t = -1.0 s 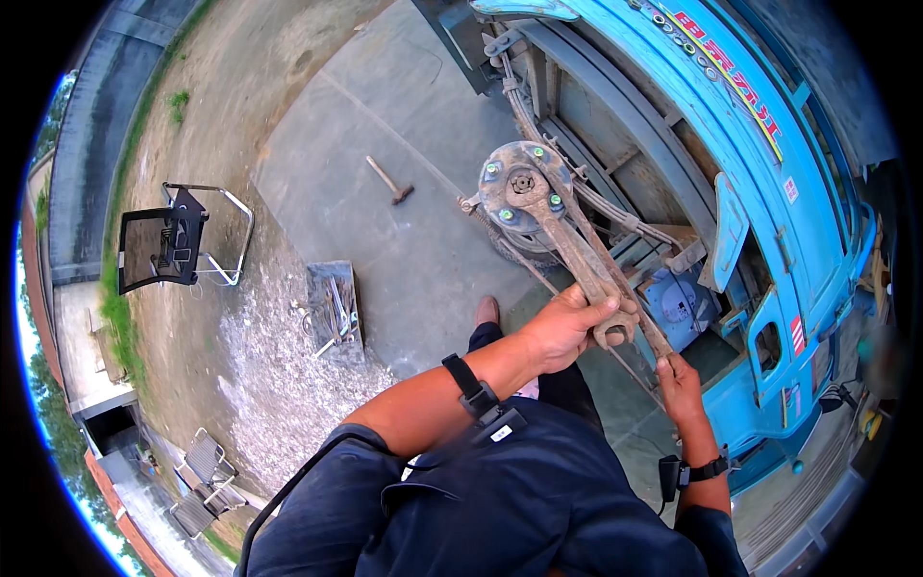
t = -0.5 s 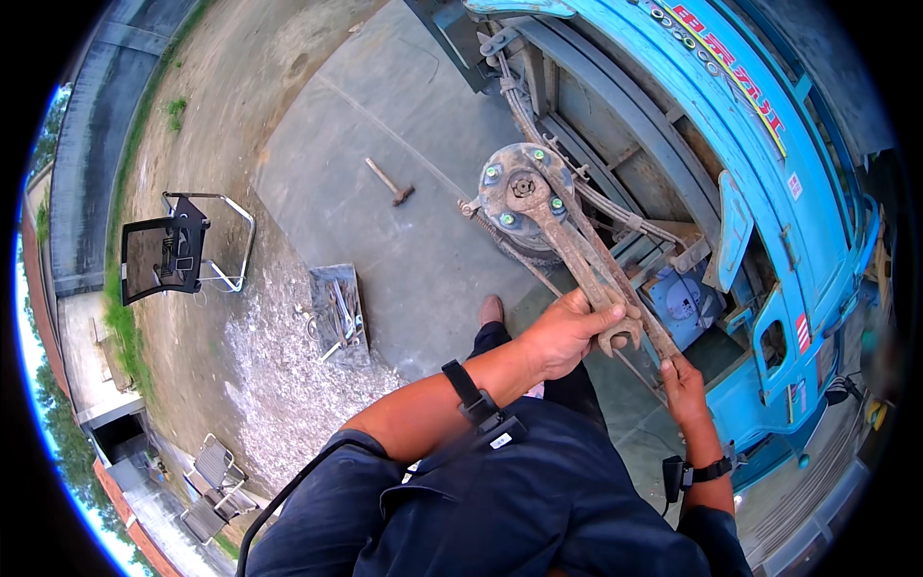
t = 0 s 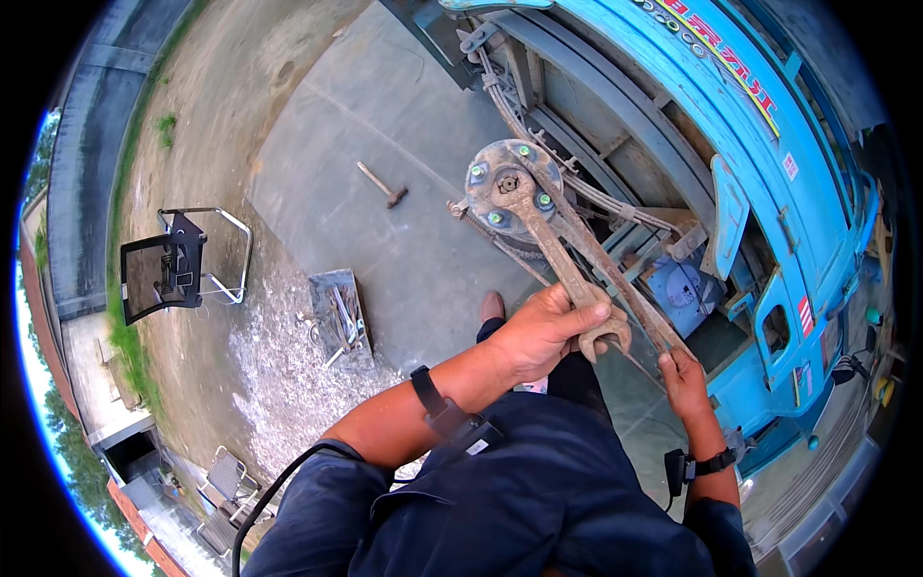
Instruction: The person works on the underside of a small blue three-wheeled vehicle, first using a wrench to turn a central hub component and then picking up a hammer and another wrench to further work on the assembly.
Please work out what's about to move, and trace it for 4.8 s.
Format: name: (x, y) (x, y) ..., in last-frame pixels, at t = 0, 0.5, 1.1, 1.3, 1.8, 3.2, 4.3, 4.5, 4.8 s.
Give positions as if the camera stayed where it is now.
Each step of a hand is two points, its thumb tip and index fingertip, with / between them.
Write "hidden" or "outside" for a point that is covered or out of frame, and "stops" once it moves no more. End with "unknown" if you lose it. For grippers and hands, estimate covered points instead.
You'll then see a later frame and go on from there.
large rusty open-end wrench: (560, 263) (539, 270) (527, 249) (447, 234) (460, 250) (475, 259) (420, 246) (426, 234) (421, 220)
left hand: (604, 303)/(615, 299) (577, 317)/(583, 316) (564, 309)/(568, 306) (476, 287)/(476, 288) (458, 294)/(456, 296) (477, 287)/(469, 303) (413, 268)/(393, 282) (421, 251)/(396, 265) (416, 232)/(389, 249)

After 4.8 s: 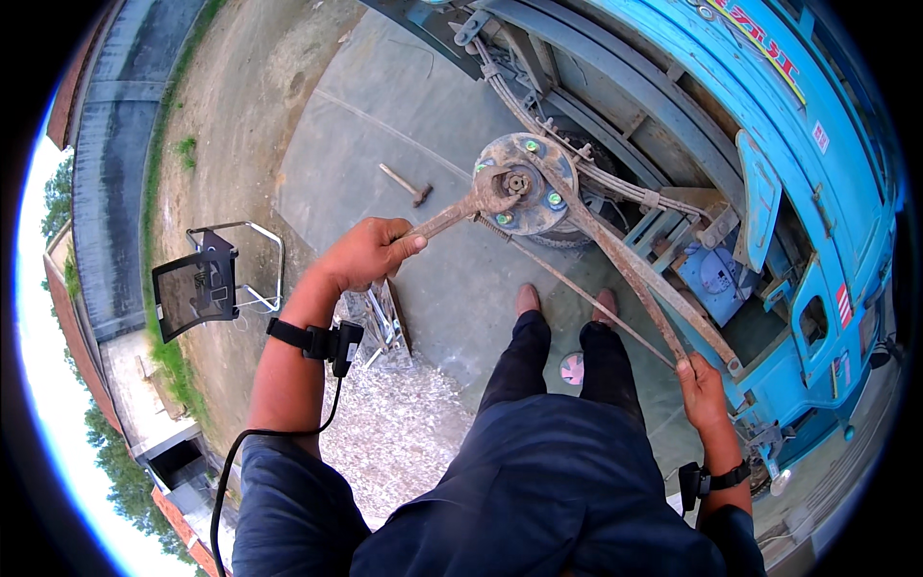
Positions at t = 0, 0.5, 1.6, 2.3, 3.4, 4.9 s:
large rusty open-end wrench: (431, 226) (438, 214) (458, 280) (430, 313) (393, 244) (404, 227)
long rusty pry bar: (622, 267) (624, 265) (638, 254) (464, 287) (467, 246) (467, 221)
wooden-handled hammer: (405, 185) (405, 185) (405, 185) (405, 185) (405, 185) (404, 207)
left hand: (427, 240)/(402, 259) (434, 224)/(409, 241) (475, 304)/(481, 315) (440, 332)/(444, 330) (386, 259)/(390, 258) (417, 213)/(415, 210)
right hand: (680, 363)/(687, 374) (682, 364)/(689, 375) (696, 361)/(701, 372) (534, 352)/(553, 349) (471, 273)/(479, 265) (461, 237)/(467, 226)

